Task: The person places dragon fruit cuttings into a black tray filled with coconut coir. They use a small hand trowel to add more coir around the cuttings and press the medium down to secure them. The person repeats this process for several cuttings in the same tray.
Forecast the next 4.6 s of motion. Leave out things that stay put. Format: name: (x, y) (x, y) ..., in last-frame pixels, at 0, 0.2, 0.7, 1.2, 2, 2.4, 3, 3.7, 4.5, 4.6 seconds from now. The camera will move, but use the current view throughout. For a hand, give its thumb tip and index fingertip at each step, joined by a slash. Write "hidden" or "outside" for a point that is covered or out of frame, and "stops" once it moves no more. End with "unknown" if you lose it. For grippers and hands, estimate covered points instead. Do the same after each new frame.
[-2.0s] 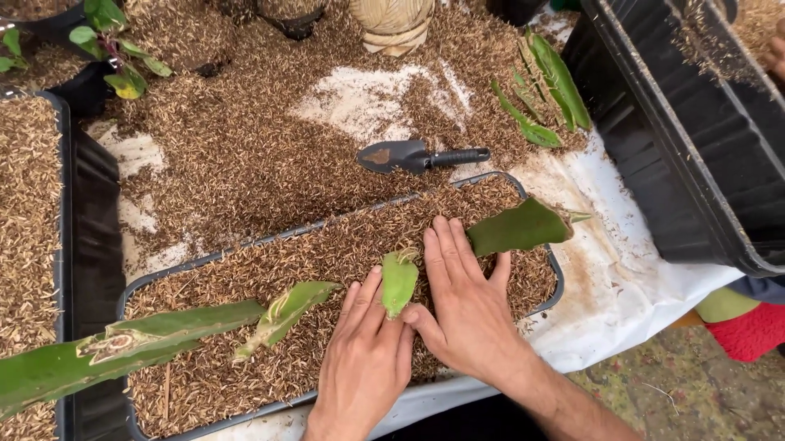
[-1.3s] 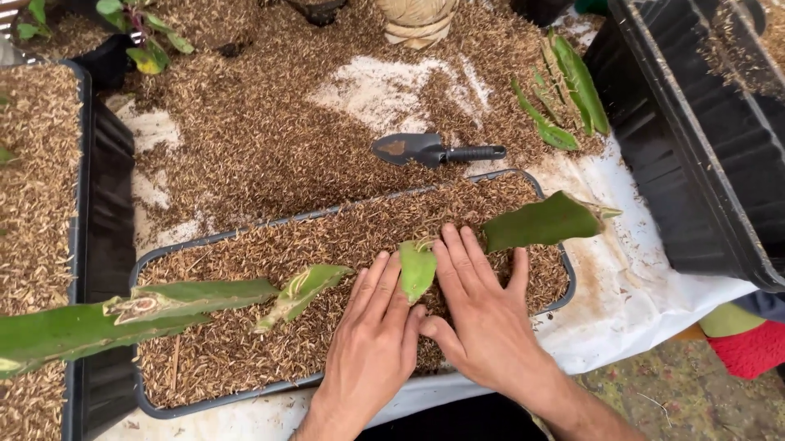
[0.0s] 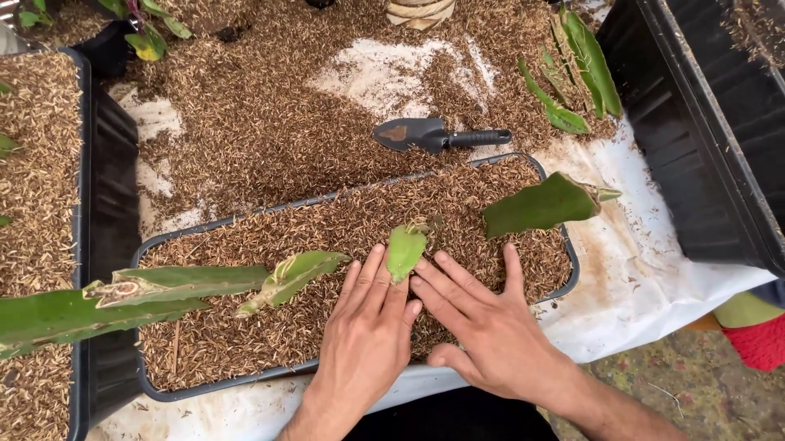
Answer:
left hand: (419, 305)/(405, 259) (427, 318)/(418, 270) (425, 317)/(406, 275) (417, 310)/(404, 271) (414, 279)/(365, 214) (419, 294)/(366, 197) (402, 296)/(399, 247) (408, 300)/(410, 270) (406, 321)/(395, 279) (404, 325)/(394, 283)
right hand: (425, 357)/(416, 279) (456, 345)/(455, 260) (431, 352)/(432, 265) (426, 354)/(422, 273) (422, 305)/(440, 216) (407, 299)/(436, 210) (421, 314)/(433, 241) (418, 329)/(422, 262) (412, 370)/(407, 288) (407, 373)/(404, 290)

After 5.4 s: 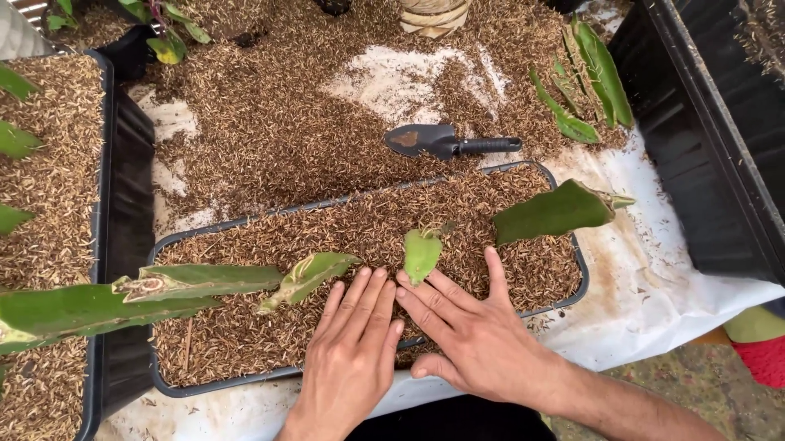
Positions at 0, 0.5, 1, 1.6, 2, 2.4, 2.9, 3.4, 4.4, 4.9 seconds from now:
small black hand trowel: (446, 142) (446, 142) (446, 142) (446, 142) (446, 142) (446, 142) (443, 142) (426, 83) (431, 131) (462, 156)
left hand: (401, 325)/(393, 286) (393, 357)/(376, 306) (362, 337)/(379, 288) (447, 349)/(425, 283) (396, 301)/(388, 266) (383, 282)/(370, 240) (394, 288)/(377, 249) (394, 287)/(379, 248) (400, 290)/(378, 251) (399, 288)/(384, 260)
right hand: (408, 373)/(399, 290) (421, 344)/(380, 310) (458, 329)/(385, 306) (479, 338)/(443, 299) (730, 245)/(697, 251) (551, 79)/(551, 86) (465, 153)/(462, 139) (448, 94)/(448, 87) (464, 133)/(463, 136) (504, 162)/(489, 151)

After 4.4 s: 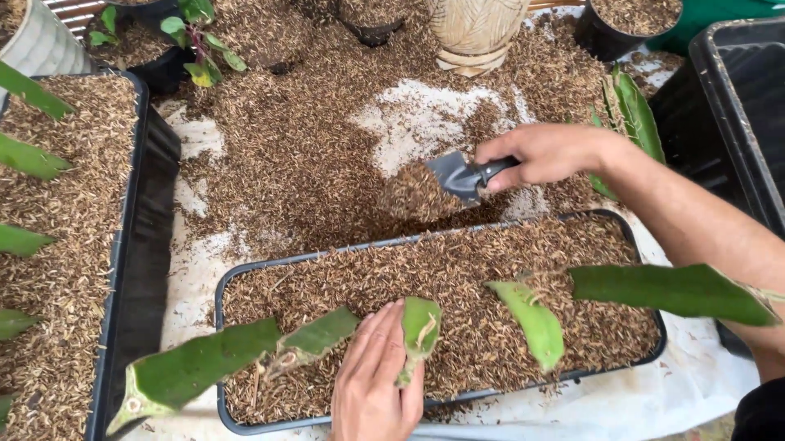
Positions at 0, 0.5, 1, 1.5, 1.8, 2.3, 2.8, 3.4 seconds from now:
small black hand trowel: (464, 179) (496, 215) (463, 151) (414, 181) (416, 195) (450, 183) (424, 223) (440, 139)
right hand: (498, 186)/(496, 189) (540, 229)/(525, 215) (498, 168)/(487, 163) (445, 183)/(441, 186) (446, 194)/(438, 199) (492, 185)/(482, 193) (479, 232)/(444, 221) (467, 154)/(461, 149)

